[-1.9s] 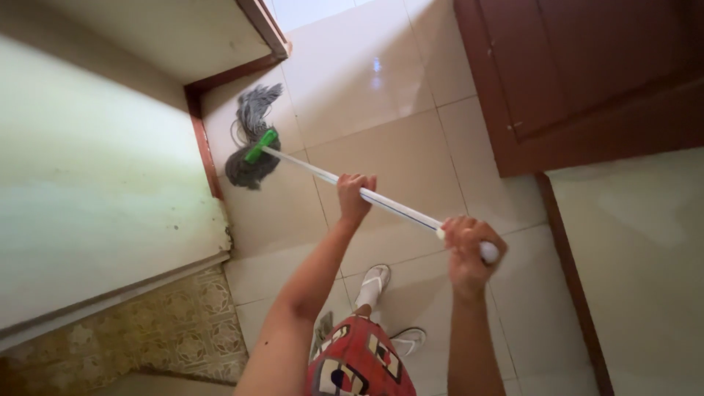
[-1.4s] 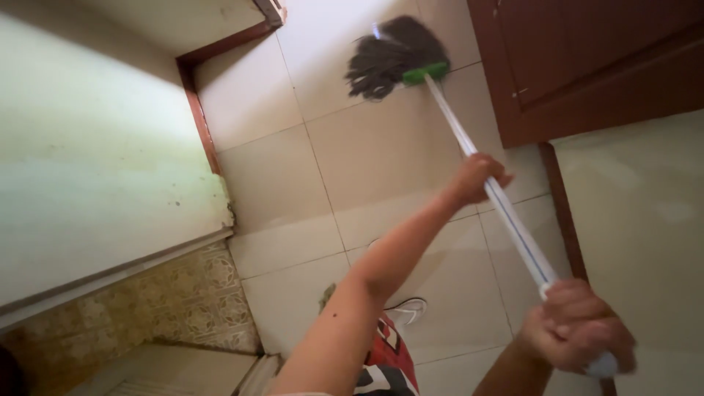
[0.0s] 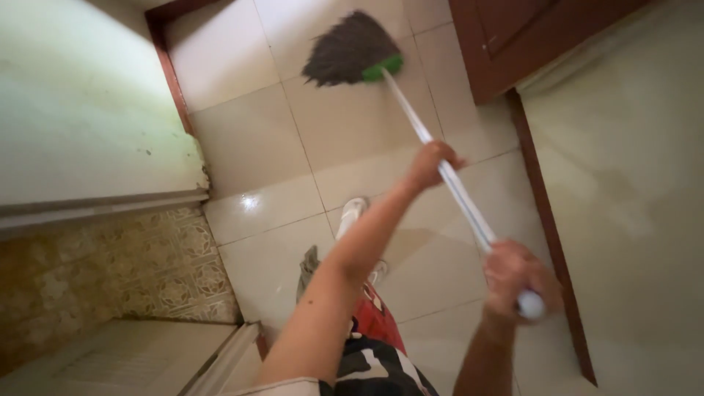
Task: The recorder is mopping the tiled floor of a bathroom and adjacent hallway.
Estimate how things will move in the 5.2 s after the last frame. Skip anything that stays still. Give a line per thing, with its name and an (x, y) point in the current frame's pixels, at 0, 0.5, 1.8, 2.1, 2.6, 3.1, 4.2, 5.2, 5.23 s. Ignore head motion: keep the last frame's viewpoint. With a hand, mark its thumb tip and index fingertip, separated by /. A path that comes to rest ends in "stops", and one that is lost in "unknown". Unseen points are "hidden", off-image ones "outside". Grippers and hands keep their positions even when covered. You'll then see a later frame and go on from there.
string mop with white handle and green head: (422, 134) (388, 190) (191, 162) (154, 196) (207, 245) (322, 202) (352, 295) (362, 168) (353, 160)
left hand: (463, 160)/(451, 164) (449, 209)/(434, 217) (260, 160)/(254, 176) (234, 176)/(234, 198) (291, 226)/(289, 243) (383, 226)/(369, 227) (409, 304)/(406, 296) (380, 196)/(380, 189) (375, 190)/(372, 184)
right hand: (513, 258)/(501, 277) (598, 323)/(569, 322) (269, 244)/(267, 255) (214, 251)/(238, 281) (295, 358)/(310, 372) (329, 362)/(333, 395) outside (409, 303)/(403, 306) (403, 292)/(393, 295)

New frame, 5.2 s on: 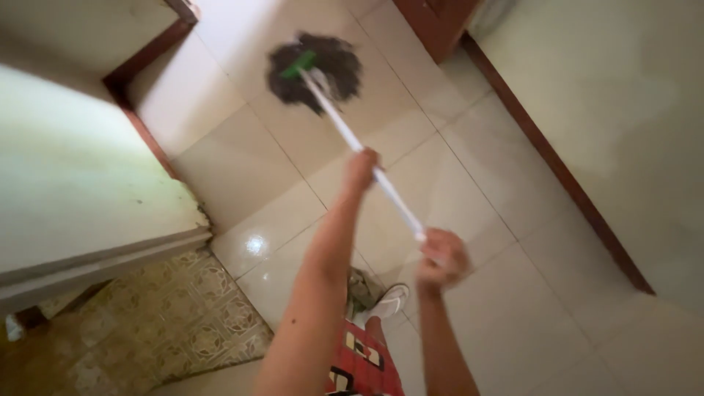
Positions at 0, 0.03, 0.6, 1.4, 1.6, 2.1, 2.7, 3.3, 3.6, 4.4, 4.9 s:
string mop with white handle and green head: (353, 142) (342, 137) (414, 186) (560, 330) (515, 321) (464, 261) (597, 361) (450, 302) (521, 336) outside (530, 380)
left hand: (381, 172)/(379, 165) (374, 169)/(369, 163) (443, 207)/(435, 208) (581, 387)/(546, 373) (533, 364)/(500, 354) (471, 277)/(455, 285) (561, 386)/(542, 376) (446, 318)/(439, 321) (496, 330)/(486, 333) outside (506, 378)/(495, 380)
right hand: (443, 246)/(438, 253) (433, 238)/(425, 246) (546, 330)/(536, 344) outside outside outside outside outside outside outside outside

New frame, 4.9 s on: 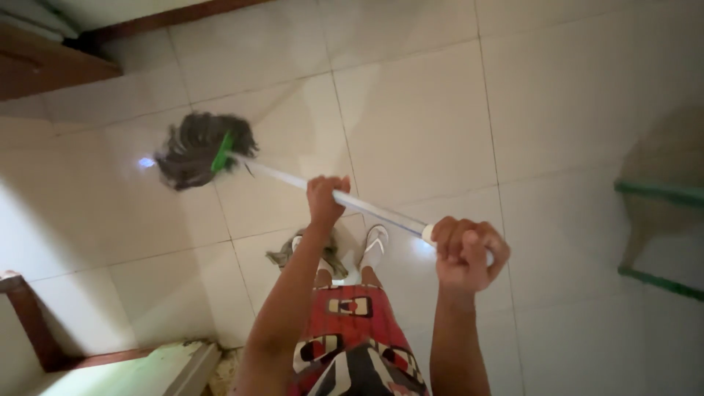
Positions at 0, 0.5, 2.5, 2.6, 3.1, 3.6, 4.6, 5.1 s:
string mop with white handle and green head: (299, 183) (478, 113) (343, 206) (292, 216) (122, 294) (204, 254) (65, 262) (52, 307)
left hand: (349, 181)/(344, 194) (501, 148)/(481, 159) (405, 213)/(405, 200) (355, 216)/(356, 204) (200, 256)/(192, 267) (270, 236)/(269, 248) (157, 223)/(152, 236) (145, 244)/(145, 262)
right hand: (476, 238)/(477, 260) (587, 296)/(569, 315) (527, 281)/(548, 299) (487, 291)/(480, 285) (199, 311)/(214, 325) (350, 309)/(343, 336) (117, 297)/(144, 310) (54, 309)/(95, 311)

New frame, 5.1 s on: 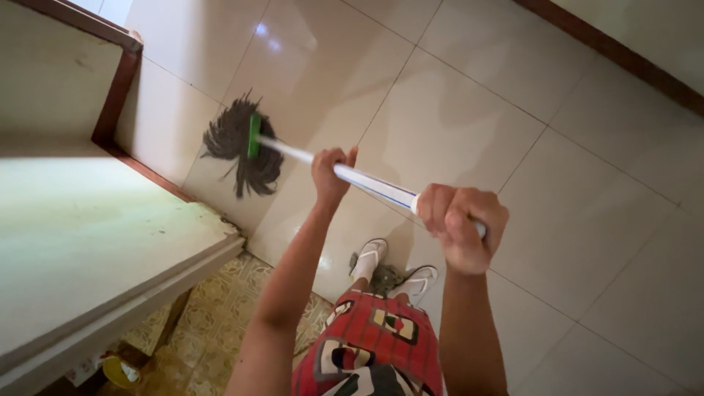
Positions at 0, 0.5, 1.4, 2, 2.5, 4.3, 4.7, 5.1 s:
string mop with white handle and green head: (305, 157) (412, 114) (379, 182) (663, 340) outside outside (468, 261) (373, 234)
left hand: (359, 151)/(346, 166) (457, 147)/(443, 153) (406, 194)/(391, 203) (643, 378)/(609, 364) outside outside (451, 288)/(457, 284) (389, 239)/(378, 246)
right hand: (451, 215)/(449, 236) (541, 288)/(542, 297) (512, 311)/(505, 325) outside outside outside outside (452, 387)/outside

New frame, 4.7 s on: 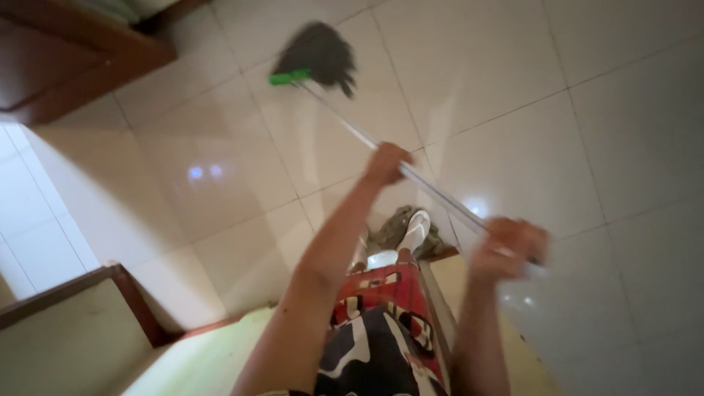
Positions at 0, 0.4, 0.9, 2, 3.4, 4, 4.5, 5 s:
string mop with white handle and green head: (368, 143) (283, 197) (406, 189) (346, 137) (508, 241) (330, 213) (458, 258) (459, 260)
left hand: (408, 171)/(409, 164) (329, 189)/(327, 202) (460, 212)/(461, 211) (395, 159)/(397, 158) (531, 284)/(534, 283) (374, 214)/(371, 227) (502, 287)/(483, 290) (493, 299)/(495, 299)
right hand: (522, 239)/(513, 227) (391, 223)/(401, 247) outside (494, 246)/(493, 237) outside (460, 298)/(451, 317) outside outside

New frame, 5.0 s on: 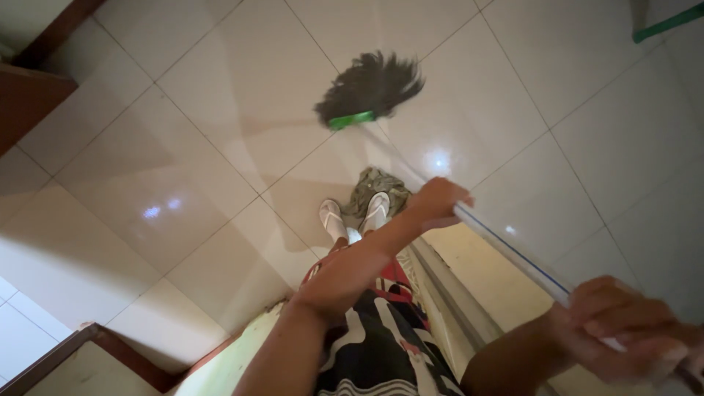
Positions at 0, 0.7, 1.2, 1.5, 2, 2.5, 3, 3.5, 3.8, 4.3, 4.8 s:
string mop with white handle and green head: (416, 177) (352, 155) (500, 126) (483, 164) (341, 169) (207, 155) (275, 258) (294, 314) (261, 291) (219, 305) (179, 363)
left hand: (462, 210)/(464, 210) (392, 160)/(388, 177) (526, 159)/(510, 169) (510, 207)/(508, 206) (391, 190)/(399, 189) (277, 147)/(274, 156) (341, 213)/(344, 225) (351, 261)/(353, 272) (311, 243)/(315, 249) (270, 255)/(271, 261) (220, 307)/(225, 318)
right hand: (662, 352)/(646, 336) (506, 259)/(503, 281) (562, 262)/(547, 278) (658, 348)/(653, 326) (553, 277)/(543, 262) (329, 193)/(331, 215) (410, 339)/(408, 341) outside (383, 367)/(392, 366) (332, 322)/(339, 326) (250, 368)/(266, 367)

